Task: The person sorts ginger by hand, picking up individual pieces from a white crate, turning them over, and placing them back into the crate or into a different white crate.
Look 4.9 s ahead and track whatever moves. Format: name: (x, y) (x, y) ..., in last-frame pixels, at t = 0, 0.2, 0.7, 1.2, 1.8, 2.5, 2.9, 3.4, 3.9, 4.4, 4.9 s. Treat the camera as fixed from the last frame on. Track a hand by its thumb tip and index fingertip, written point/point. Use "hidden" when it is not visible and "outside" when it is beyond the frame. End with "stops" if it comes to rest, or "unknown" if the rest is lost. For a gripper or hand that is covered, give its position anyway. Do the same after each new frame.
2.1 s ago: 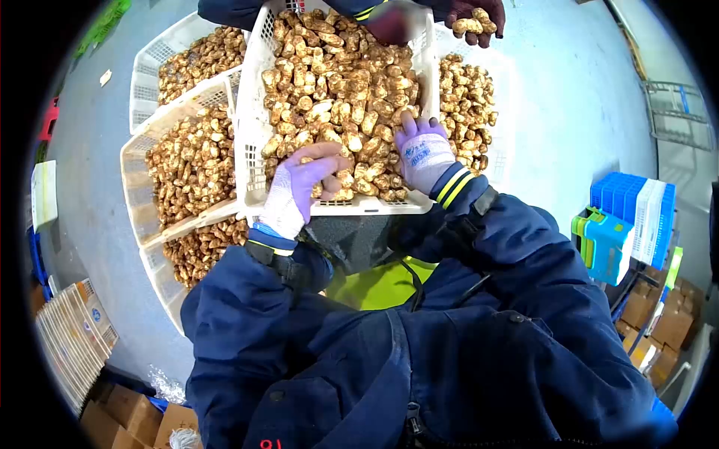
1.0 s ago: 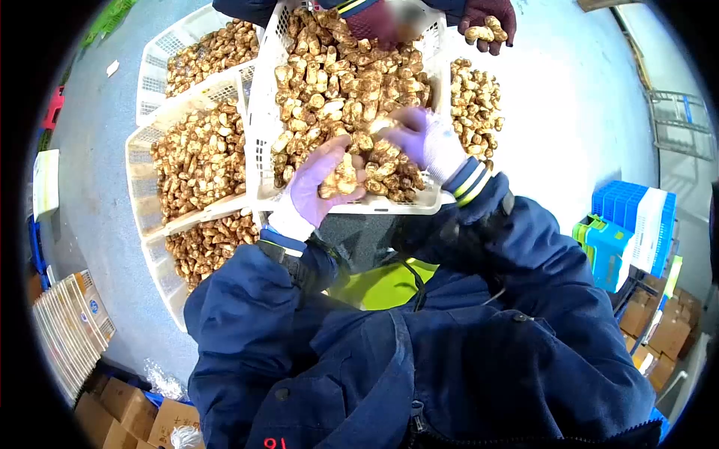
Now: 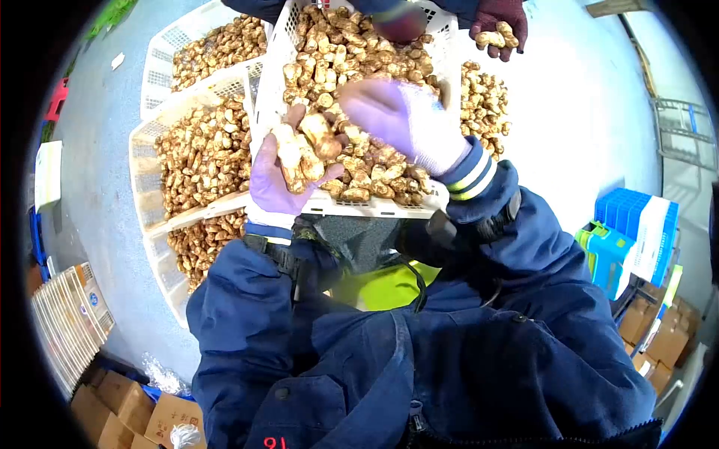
tapered ginger piece with brown tip: hidden hidden (381, 120) (380, 115) (330, 138) hidden hidden hidden hidden hidden hidden
pale oblong ginger piece: hidden hidden hidden hidden hidden (378, 155) (330, 161) (329, 176) (333, 178) (294, 159) (303, 170)
left hand: (263, 133)/(302, 108) (262, 134)/(300, 107) (263, 135)/(288, 113) (291, 127)/(321, 116) (321, 141)/(331, 127) (342, 148)/(357, 142) (334, 149)/(347, 144) (342, 162)/(354, 148) (344, 160)/(349, 156) (309, 157)/(311, 128) (310, 138)/(316, 128)
right hand: (350, 107)/(348, 95) (348, 131)/(357, 119) (399, 116)/(376, 110) (388, 130)/(379, 114) (403, 156)/(390, 145) (382, 161)/(368, 149) (414, 120)/(401, 108) (386, 118)/(375, 111) (392, 121)/(382, 107) (392, 177)/(383, 161) (371, 123)/(359, 109)

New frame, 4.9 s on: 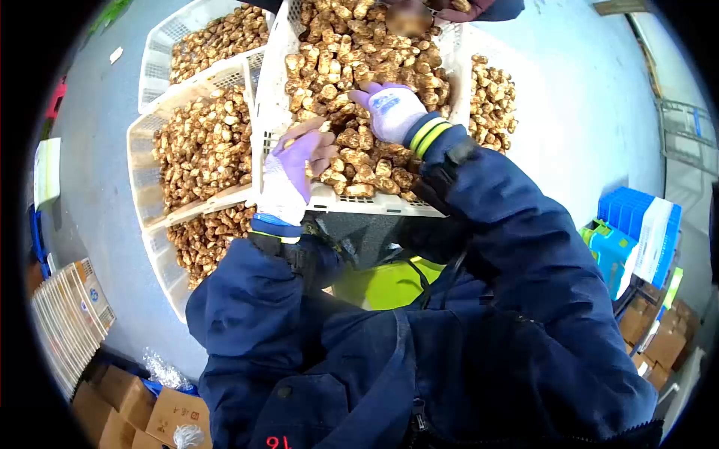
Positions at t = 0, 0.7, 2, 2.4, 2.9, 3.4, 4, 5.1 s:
pale oblong ginger piece: (306, 166) (340, 176) (312, 166) (316, 168) (350, 181) (337, 181) (338, 172) (298, 159)
mottled ginger piece: hidden (365, 140) (472, 80) hidden hidden hidden hidden hidden
slender ginger piece: hidden hidden hidden hidden (369, 145) (359, 154) (355, 141) (305, 130)
left hand: (313, 132)/(320, 122) (360, 155)/(362, 118) (319, 139)/(322, 126) (317, 137)/(322, 124) (368, 171)/(369, 148) (343, 151)/(356, 141) (350, 153)/(355, 119) (278, 126)/(296, 106)
right hand: (377, 117)/(364, 102) (383, 134)/(370, 154) (480, 90)/(479, 72) (414, 140)/(402, 117) (377, 163)/(369, 109) (400, 152)/(399, 140) (421, 126)/(406, 123) (419, 106)/(415, 97)

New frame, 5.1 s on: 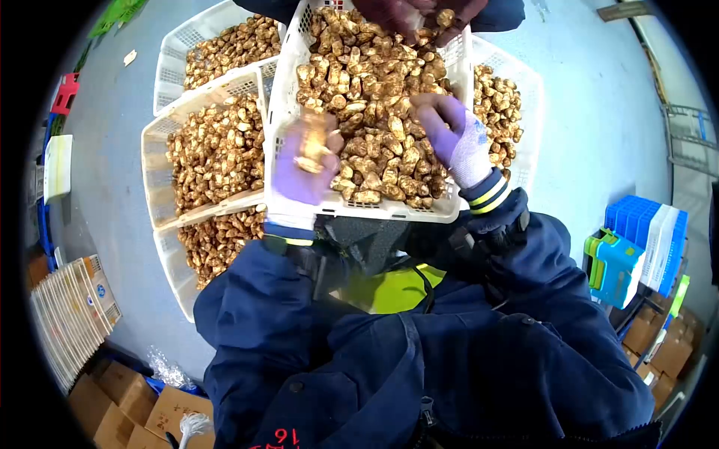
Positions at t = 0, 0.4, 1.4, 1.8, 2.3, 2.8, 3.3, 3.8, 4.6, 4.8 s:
pale oblong ginger piece: (308, 164) (340, 167) hidden hidden hidden hidden hidden hidden hidden hidden
slender ginger piece: (315, 137) (350, 148) hidden hidden hidden hidden hidden hidden hidden hidden
pale ginger piece with brown tip: hidden hidden (377, 149) (390, 140) (365, 160) (327, 158) (344, 152) (338, 146) hidden hidden
round-headed ginger piece: hidden hidden hidden hidden hidden hidden (383, 147) (367, 136) hidden hidden
left hand: (289, 133)/(306, 114) (321, 130)/(353, 118) (375, 160)/(376, 146) (280, 132)/(309, 120) (368, 160)/(374, 151) (348, 156)/(346, 147) (366, 151)/(371, 121) (357, 161)/(363, 148) (189, 134)/(190, 125) (212, 140)/(213, 127)
right hand: (421, 115)/(417, 106) (408, 127)/(400, 115) (385, 157)/(387, 153) (399, 157)/(392, 153) (409, 123)/(400, 111) (355, 117)/(353, 106) (400, 139)/(378, 158) (379, 156)/(374, 163) (384, 148)/(379, 151) (387, 146)/(380, 145)

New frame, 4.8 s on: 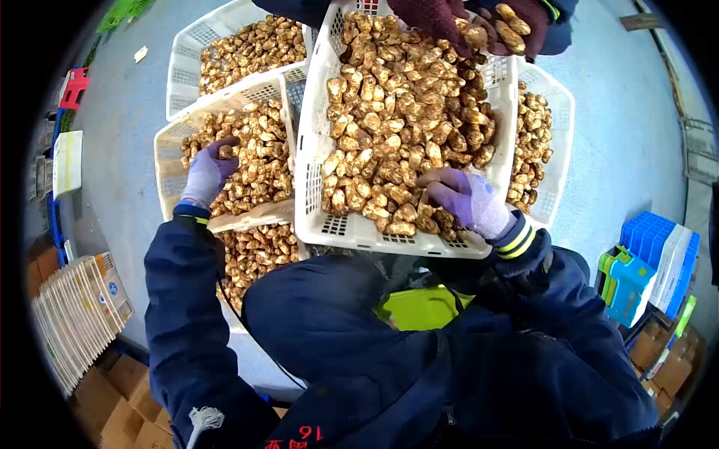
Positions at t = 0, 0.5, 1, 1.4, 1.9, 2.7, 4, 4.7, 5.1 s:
short pale ginger piece: hidden hidden hidden hidden hidden hidden (399, 242) (397, 224) (396, 212)
left hand: (233, 159)/(233, 143) (272, 144)/(277, 122) (245, 192)/(241, 188) (206, 273)/(193, 260) (349, 230)/(352, 208) (331, 184)/(339, 171) (410, 257)/(398, 254) (425, 239)/(422, 239) (396, 188)/(404, 168)
right hand: (432, 188)/(422, 183) (437, 182)/(430, 180) (424, 183)/(414, 179) (450, 179)/(443, 170) (462, 165)/(451, 151) (368, 169)/(372, 155) (361, 148)/(360, 131) (450, 112)/(448, 99) (504, 155)/(492, 140)

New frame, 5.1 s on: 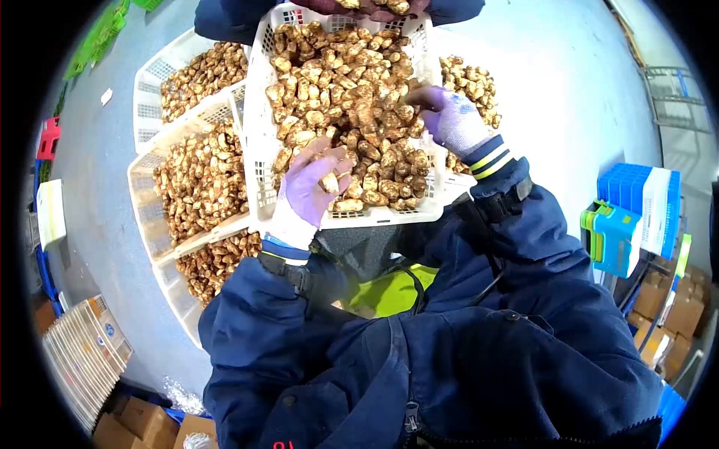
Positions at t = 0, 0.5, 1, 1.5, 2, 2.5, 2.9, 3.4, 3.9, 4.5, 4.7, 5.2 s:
short pale ginger piece: (329, 181) (292, 183) hidden hidden hidden (305, 191) (298, 187) (296, 180) (426, 132) hidden hidden hidden
long pale ginger piece: hidden hidden hidden (317, 129) (320, 150) (323, 174) (313, 176) (318, 171) hidden hidden hidden hidden
small brown ginger piece: hidden hidden hidden hidden hidden hidden hidden (348, 107) (516, 102) hidden hidden hidden
left hand: (322, 157)/(332, 143) (301, 165)/(296, 151) (302, 156)/(304, 145) (296, 148)/(307, 140) (303, 164)/(303, 149) (304, 163)/(326, 142) (277, 149)/(307, 143) (268, 144)/(304, 130) (401, 109)/(411, 96) (384, 164)/(398, 164) (360, 162)/(375, 161) (315, 151)/(318, 151)
right hand: (425, 111)/(410, 101) (366, 107)/(358, 94) (371, 119)/(369, 110) (332, 126)/(329, 110) (358, 145)/(361, 133) (355, 91)/(348, 77) (308, 120)/(314, 111) (349, 109)/(350, 104) (512, 103)/(507, 104) (383, 98)/(377, 81) (363, 103)/(357, 96) (338, 137)/(347, 129)

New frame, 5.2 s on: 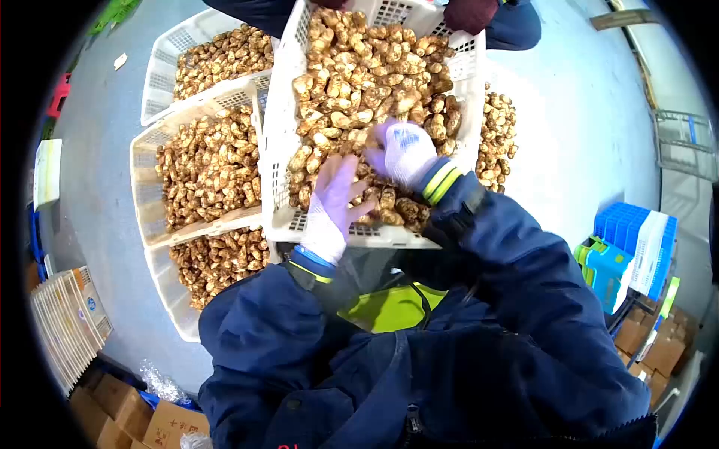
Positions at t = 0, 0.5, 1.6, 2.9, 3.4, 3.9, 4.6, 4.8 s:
handful of tan ginger pieces: hidden (358, 186) (341, 189) (372, 214) (369, 207) (355, 185) hidden hidden
thick knobby ginger piece: hidden hidden hidden hidden hidden (409, 145) (528, 163) (525, 163)
left hand: (348, 164)/(346, 161) (384, 187)/(385, 186) (351, 172)/(362, 159) (392, 212)/(404, 216) (383, 192)/(397, 197) (316, 139)/(377, 143) (471, 127)/(482, 126) (477, 149)/(482, 151)
right hand: (370, 151)/(379, 142) (412, 87)/(411, 71) (339, 84)/(326, 66) (391, 83)/(380, 68) (377, 136)/(362, 127) (418, 156)/(404, 152) (528, 177)/(537, 157) (523, 176)/(532, 156)

